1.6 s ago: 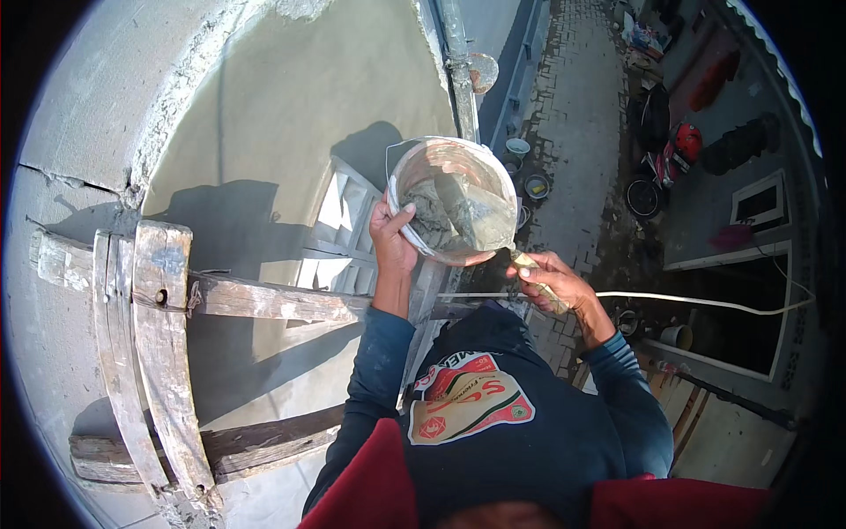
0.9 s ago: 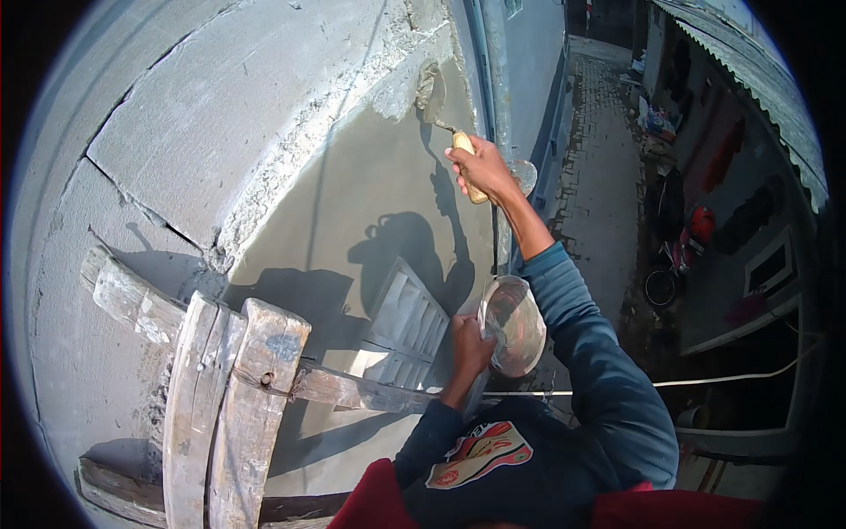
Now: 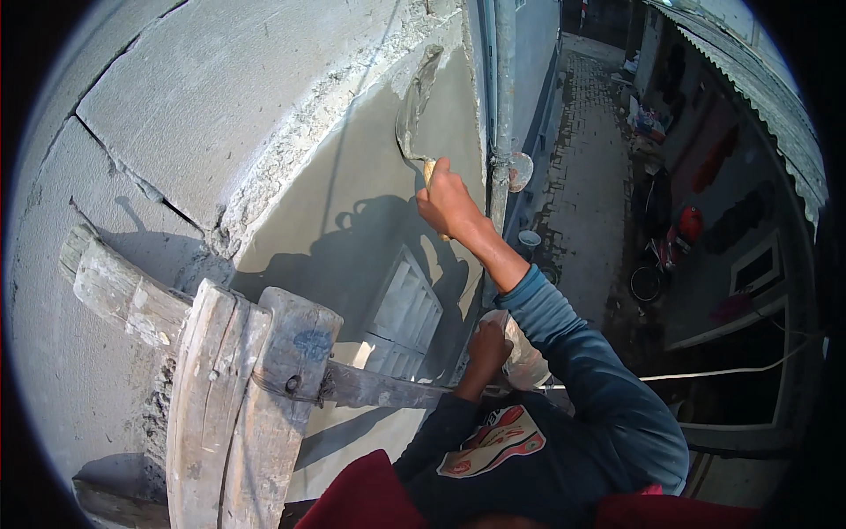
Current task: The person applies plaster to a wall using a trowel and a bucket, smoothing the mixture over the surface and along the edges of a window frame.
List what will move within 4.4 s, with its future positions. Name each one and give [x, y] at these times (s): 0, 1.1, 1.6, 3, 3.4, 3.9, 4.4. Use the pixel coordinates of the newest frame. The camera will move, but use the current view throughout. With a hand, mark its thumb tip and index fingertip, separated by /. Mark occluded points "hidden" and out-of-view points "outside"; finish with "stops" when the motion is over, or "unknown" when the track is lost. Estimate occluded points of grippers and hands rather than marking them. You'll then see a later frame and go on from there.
small plastic plaster bucket: [518, 352] [509, 332] [518, 332] stops
wooden-handled trowel: [415, 145] [425, 166] [428, 113] [448, 115] [450, 133] [457, 105] [456, 113]
left hand: [506, 338]/[495, 327] [498, 333]/[484, 326] [503, 337]/[488, 333] [501, 339]/[486, 336] stops
right hand: [430, 186]/[442, 175] [449, 207]/[459, 195] [446, 149]/[454, 140] [457, 149]/[464, 139] [462, 167]/[469, 161] [470, 135]/[477, 128] [472, 149]/[477, 144]

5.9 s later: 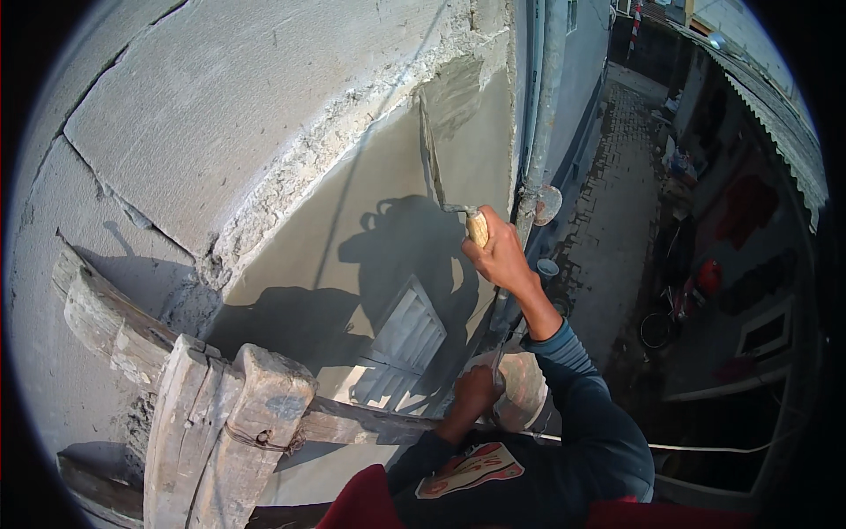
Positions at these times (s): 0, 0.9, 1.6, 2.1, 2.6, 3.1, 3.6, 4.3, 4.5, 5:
small plastic plaster bucket: [516, 387] [511, 388] [516, 381] [508, 395] [513, 387] [516, 378] [525, 384] [518, 401] [521, 400] [508, 361]
wooden-handled trowel: [440, 194] [407, 228] [430, 180] [395, 249] [410, 254] [493, 285] [557, 397] [522, 414] [524, 426] [562, 386]
left hand: [499, 387]/[485, 378] [499, 383]/[487, 374] [500, 380]/[485, 371] [499, 376]/[487, 364] [498, 373]/[485, 361] [501, 371]/[489, 359] [498, 374]/[493, 361] [494, 380]/[490, 372] [493, 383]/[487, 376] [480, 362]/[471, 361]
right hand: [468, 236]/[480, 224] [441, 264]/[448, 249] [444, 230]/[455, 214] [422, 288]/[429, 275] [430, 291]/[436, 272] [497, 324]/[510, 307] [589, 406]/[592, 396] [533, 437]/[536, 434] [535, 448]/[539, 443] [579, 419]/[575, 411]

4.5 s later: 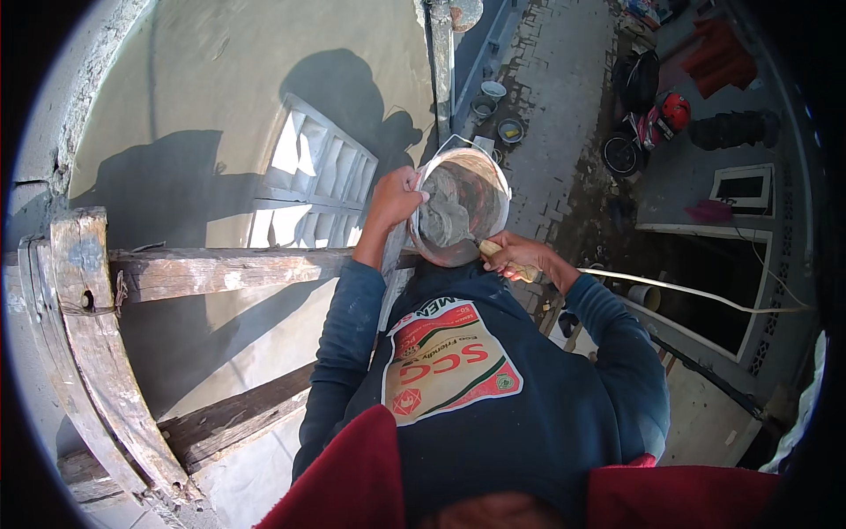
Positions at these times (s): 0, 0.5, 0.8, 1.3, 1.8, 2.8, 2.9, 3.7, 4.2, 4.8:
small plastic plaster bucket: [459, 206] [434, 164] [427, 181] [437, 177] [437, 180] [431, 174] [429, 172] [436, 171] [427, 176] [429, 178]
wooden-handled trowel: [471, 238] [499, 179] [450, 18] outside outside outside outside outside outside outside
left hand: [421, 192]/[412, 185] [400, 171]/[391, 172] [410, 183]/[385, 183] [413, 187]/[396, 186] [410, 187]/[392, 186] [408, 182]/[390, 183] [407, 182]/[389, 182] [413, 179]/[393, 179] stops
right hand: [489, 263]/[492, 257] [529, 220]/[523, 211] [462, 62]/[453, 56] outside outside [328, 1]/outside [332, 11]/outside [346, 13]/[352, 2] outside outside

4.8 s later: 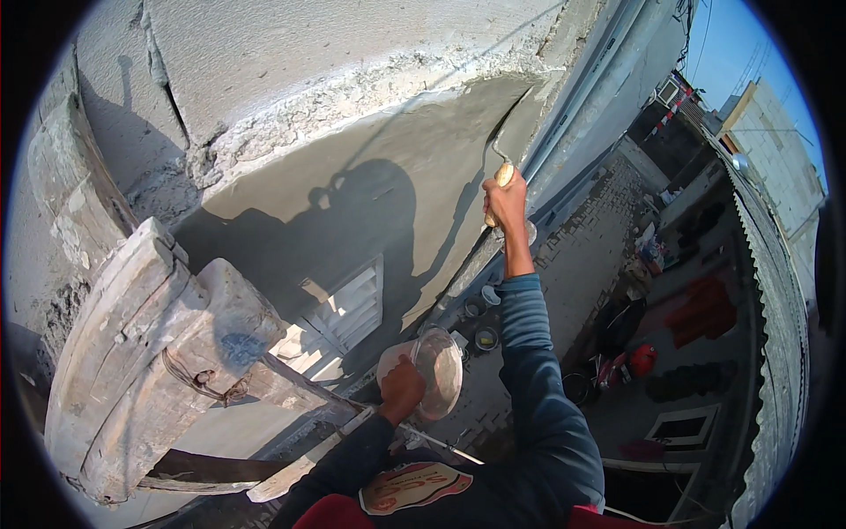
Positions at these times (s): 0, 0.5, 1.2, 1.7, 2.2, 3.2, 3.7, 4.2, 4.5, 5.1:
wooden-handled trowel: [498, 145] [420, 192] [413, 169] [361, 204] [346, 243] [513, 121] [500, 125] [480, 363] [474, 425] [439, 394]
right hand: [486, 178]/[493, 174] [412, 246]/[427, 237] [420, 221]/[433, 211] [393, 240]/[407, 227] [383, 274]/[395, 259] [527, 125]/[511, 136] [512, 134]/[497, 150] [484, 395]/[489, 382] [486, 451]/[492, 439] [449, 428]/[452, 423]

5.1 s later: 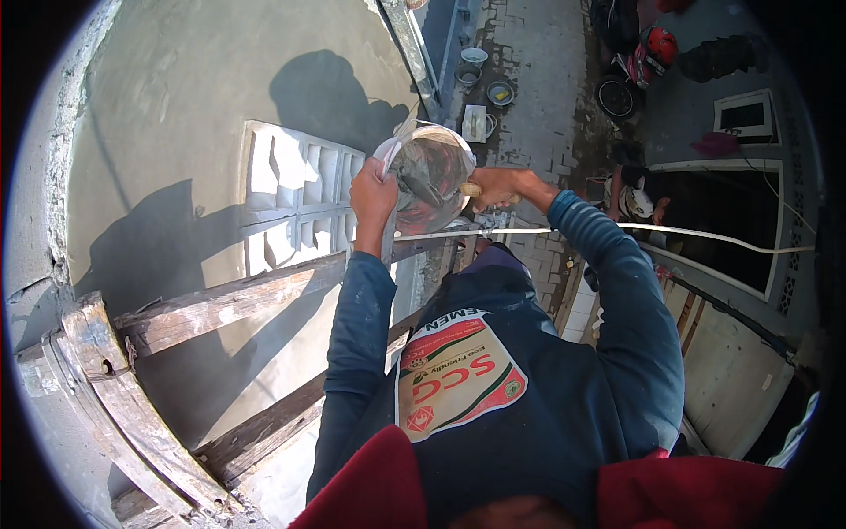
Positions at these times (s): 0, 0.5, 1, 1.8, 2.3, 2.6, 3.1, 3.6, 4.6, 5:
wooden-handled trowel: [443, 177] [428, 187] [462, 183] [442, 51] outside outside outside outside outside outside
left hand: [390, 172]/[381, 169] [386, 171]/[377, 171] [378, 169]/[367, 170] [376, 174]/[363, 173] [386, 172]/[370, 172] [390, 173]/[375, 172] [388, 172]/[373, 172] [390, 173]/[376, 174] stops
right hand: [478, 205]/[478, 198] [454, 222]/[456, 214] [504, 213]/[502, 203] [478, 95]/[486, 85] outside outside [278, 5]/outside outside outside outside

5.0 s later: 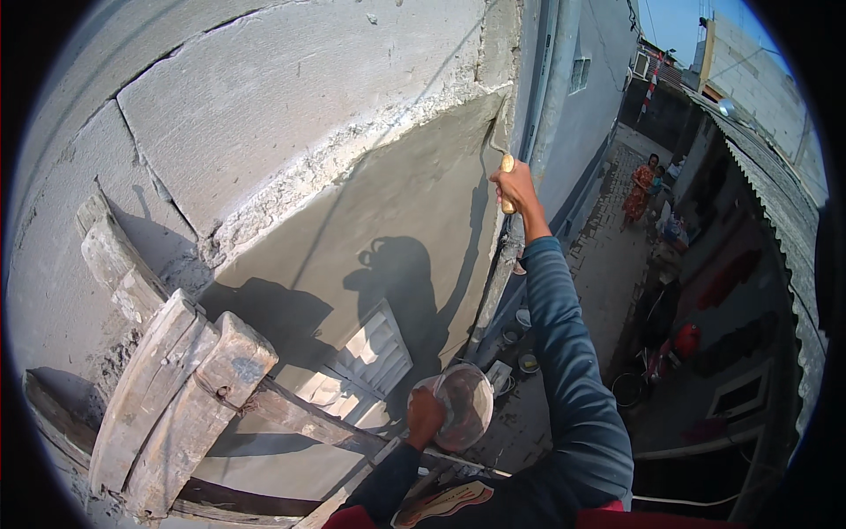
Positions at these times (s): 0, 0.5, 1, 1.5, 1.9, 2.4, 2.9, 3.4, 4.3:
wooden-handled trowel: [498, 143] [471, 180] [487, 155] [507, 146] [478, 153] [492, 142] [505, 165] [498, 175] [463, 182]
right hand: [494, 172]/[502, 171] [480, 212]/[485, 210] [486, 186]/[493, 183] [505, 179]/[512, 178] [486, 189]/[492, 185] [496, 170]/[502, 168] [502, 193]/[506, 190] [493, 204]/[500, 200] [474, 210]/[478, 208]

